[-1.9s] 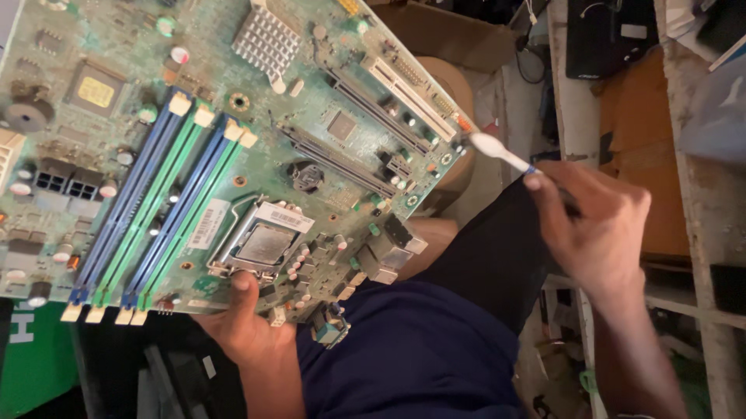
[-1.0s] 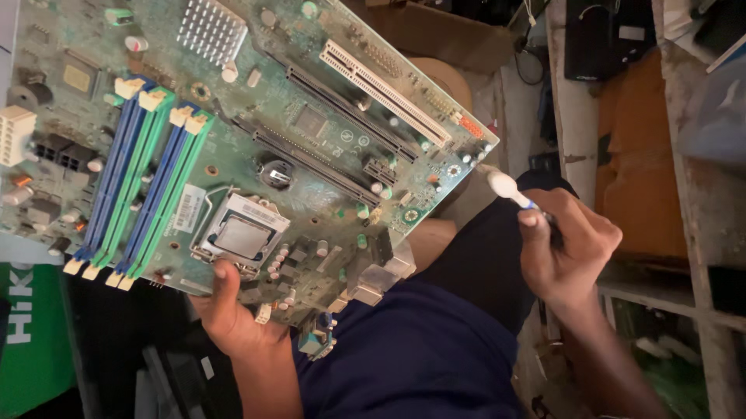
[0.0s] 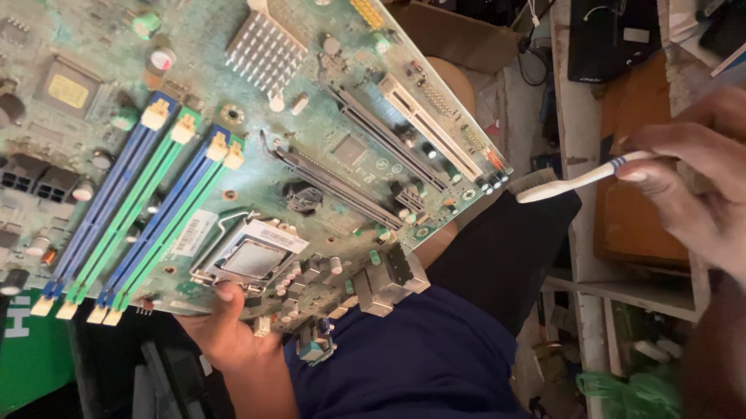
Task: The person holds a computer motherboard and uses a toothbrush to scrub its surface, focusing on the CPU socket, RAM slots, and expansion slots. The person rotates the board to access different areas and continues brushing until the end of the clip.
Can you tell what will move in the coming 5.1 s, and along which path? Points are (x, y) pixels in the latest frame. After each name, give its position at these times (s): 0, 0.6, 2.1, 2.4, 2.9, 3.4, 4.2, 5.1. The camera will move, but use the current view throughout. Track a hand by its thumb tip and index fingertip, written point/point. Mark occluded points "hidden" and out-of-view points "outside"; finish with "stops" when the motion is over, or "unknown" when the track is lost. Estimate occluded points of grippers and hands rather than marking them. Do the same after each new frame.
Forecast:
green computer motherboard: (227, 157) (243, 167) (267, 160) (265, 158) (257, 164) (270, 158) (257, 157) (249, 151)
white and blue toothbrush: (612, 166) (583, 158) (607, 174) (599, 169) (589, 171) (582, 155) (590, 150) (568, 139)
left hand: (228, 285)/(198, 243) (238, 289)/(201, 250) (250, 287)/(205, 240) (249, 287)/(197, 243) (245, 289)/(202, 241) (251, 285)/(205, 242) (246, 280)/(200, 238) (242, 283)/(203, 244)
right hand: (628, 166)/(626, 150) (597, 169)/(606, 141) (638, 182)/(615, 178) (631, 167)/(616, 166) (625, 174)/(612, 165) (589, 171)/(608, 144) (590, 160)/(602, 137) (580, 157)/(608, 125)

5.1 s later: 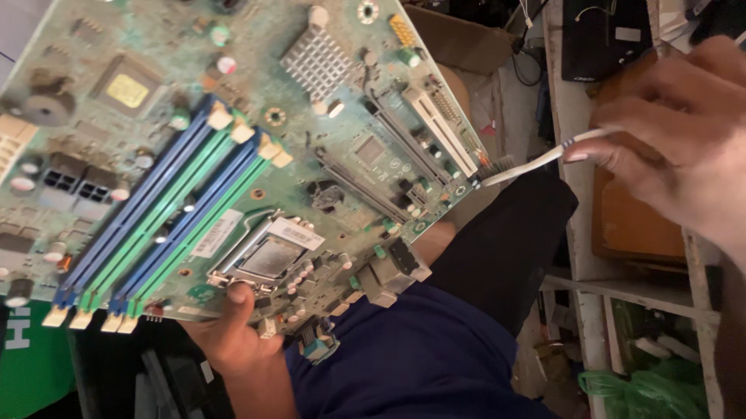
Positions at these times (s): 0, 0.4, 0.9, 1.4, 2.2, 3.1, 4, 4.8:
green computer motherboard: (251, 157) (246, 156) (219, 151) (217, 154) (371, 181) (391, 160) (300, 148) (303, 155)
white and blue toothbrush: (567, 145) (549, 168) (598, 168) (568, 183) (557, 178) (557, 246) (468, 305) (455, 308)
left hand: (244, 289)/(205, 250) (237, 289)/(202, 249) (217, 276)/(185, 235) (210, 275)/(194, 229) (311, 248)/(309, 214) (315, 325)/(359, 244) (307, 298)/(310, 228) (319, 317)/(309, 240)
right hand: (578, 163)/(605, 132) (558, 179)/(589, 168) (611, 169)/(623, 168) (596, 172)/(597, 180) (502, 226)/(508, 223) (481, 241)/(468, 216) (467, 308)/(461, 302) (458, 314)/(459, 303)

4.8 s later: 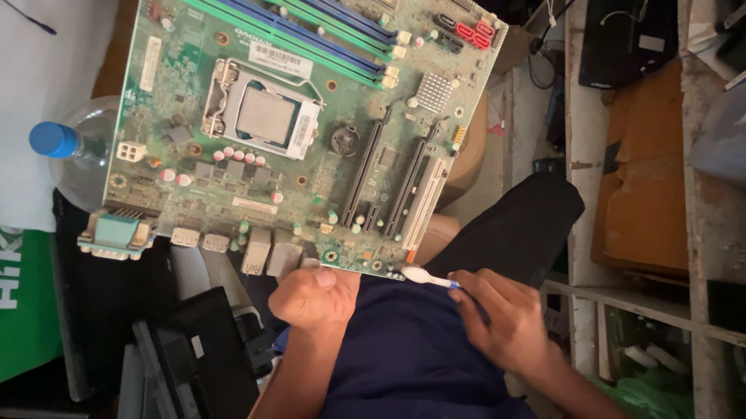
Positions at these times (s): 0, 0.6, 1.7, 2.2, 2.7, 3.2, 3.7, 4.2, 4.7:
green computer motherboard: (319, 120) (300, 116) (337, 126) (336, 125) (347, 121) (305, 113) (317, 112) (310, 112) (318, 116)
white and blue toothbrush: (452, 284) (452, 287) (470, 277) (446, 293) (461, 308) (454, 305) (444, 285) (433, 282) (434, 288)
left hand: (320, 278)/(317, 204) (304, 279)/(303, 201) (289, 268)/(317, 203) (292, 266)/(310, 188) (299, 263)/(318, 191) (298, 274)/(304, 207) (310, 275)/(302, 243) (309, 283)/(314, 224) (316, 277)/(308, 219)
right hand: (454, 290)/(457, 279) (456, 295)/(455, 283) (467, 274)/(463, 270) (449, 290)/(448, 280) (454, 304)/(454, 293) (456, 305)/(451, 296) (449, 293)/(446, 279) (436, 290)/(437, 281) (433, 299)/(437, 287)

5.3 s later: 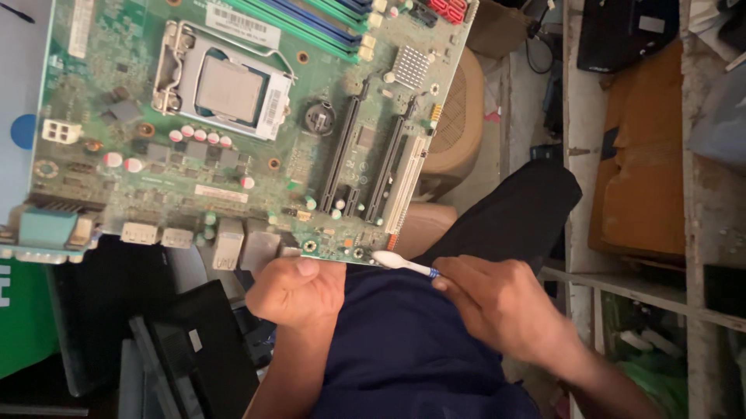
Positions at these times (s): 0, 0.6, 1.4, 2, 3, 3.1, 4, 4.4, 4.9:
green computer motherboard: (289, 93) (279, 88) (277, 90) (302, 101) (333, 117) (336, 118) (345, 115) (341, 119) (337, 116)
white and blue toothbrush: (434, 272) (435, 269) (447, 275) (466, 257) (438, 300) (445, 293) (466, 270) (445, 292) (459, 275)
left hand: (299, 268)/(296, 205) (295, 264)/(284, 197) (283, 270)/(285, 189) (269, 265)/(284, 207) (244, 262)/(259, 186) (236, 257)/(255, 184) (248, 251)/(262, 185) (248, 258)/(273, 185) (241, 260)/(258, 188)
right hand: (438, 284)/(438, 270) (442, 280)/(444, 267) (446, 282)/(453, 270) (462, 260)/(461, 253) (443, 297)/(439, 287) (449, 295)/(446, 285) (469, 264)/(461, 257) (455, 283)/(449, 270) (462, 271)/(456, 261)

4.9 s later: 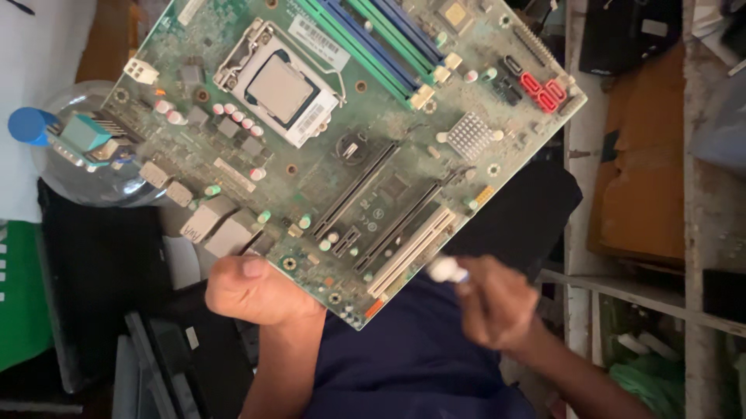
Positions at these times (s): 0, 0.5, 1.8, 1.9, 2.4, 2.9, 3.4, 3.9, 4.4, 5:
green computer motherboard: (343, 119) (345, 117) (339, 117) (340, 126) (340, 124) (340, 124) (338, 128) (342, 131) (334, 132) (308, 121)
white and blue toothbrush: (464, 276) (470, 266) (481, 256) (469, 273) (468, 275) (464, 279) (487, 259) (507, 250) (562, 203) (466, 207)
left hand: (249, 262)/(264, 190) (250, 259)/(265, 192) (236, 257)/(251, 191) (236, 257)/(249, 193) (239, 263)/(253, 190) (239, 265)/(253, 193) (235, 269)/(249, 191) (232, 272)/(251, 193) (232, 267)/(250, 190) (248, 261)/(248, 185)
right hand: (467, 271)/(461, 262) (468, 265)/(462, 257) (482, 249)/(478, 237) (481, 261)/(467, 251) (472, 266)/(466, 256) (468, 271)/(467, 271) (492, 252)/(488, 242) (515, 243)/(505, 237) (562, 205)/(542, 195) (463, 205)/(468, 210)

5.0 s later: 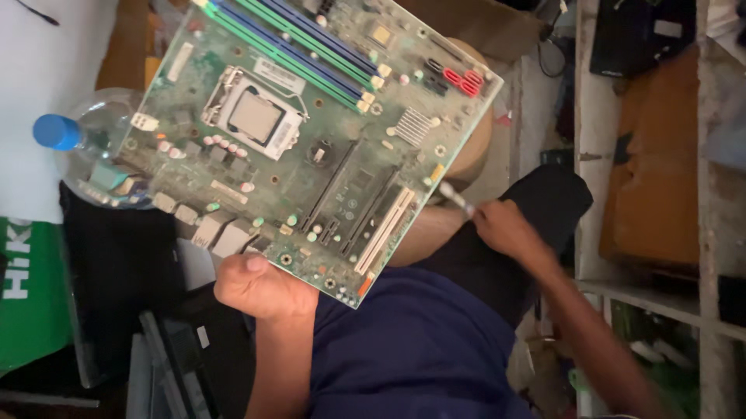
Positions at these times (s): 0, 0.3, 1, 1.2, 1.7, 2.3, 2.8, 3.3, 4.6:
white and blue toothbrush: (471, 211) (468, 231) (452, 257) (446, 260) (452, 253) (457, 245) (453, 250) (452, 253) (447, 251)
left hand: (253, 262)/(254, 190) (264, 262)/(256, 182) (280, 255)/(274, 191) (280, 254)/(276, 195) (281, 253)/(275, 199) (280, 249)/(274, 191) (279, 254)/(275, 190) (278, 250)/(274, 189) (271, 249)/(265, 183)
right hand: (468, 208)/(473, 214) (474, 238)/(471, 235) (455, 265)/(458, 254) (452, 268)/(453, 257) (458, 266)/(457, 254) (458, 262)/(459, 253) (461, 261)/(459, 251) (460, 260)/(459, 248) (453, 260)/(450, 253)

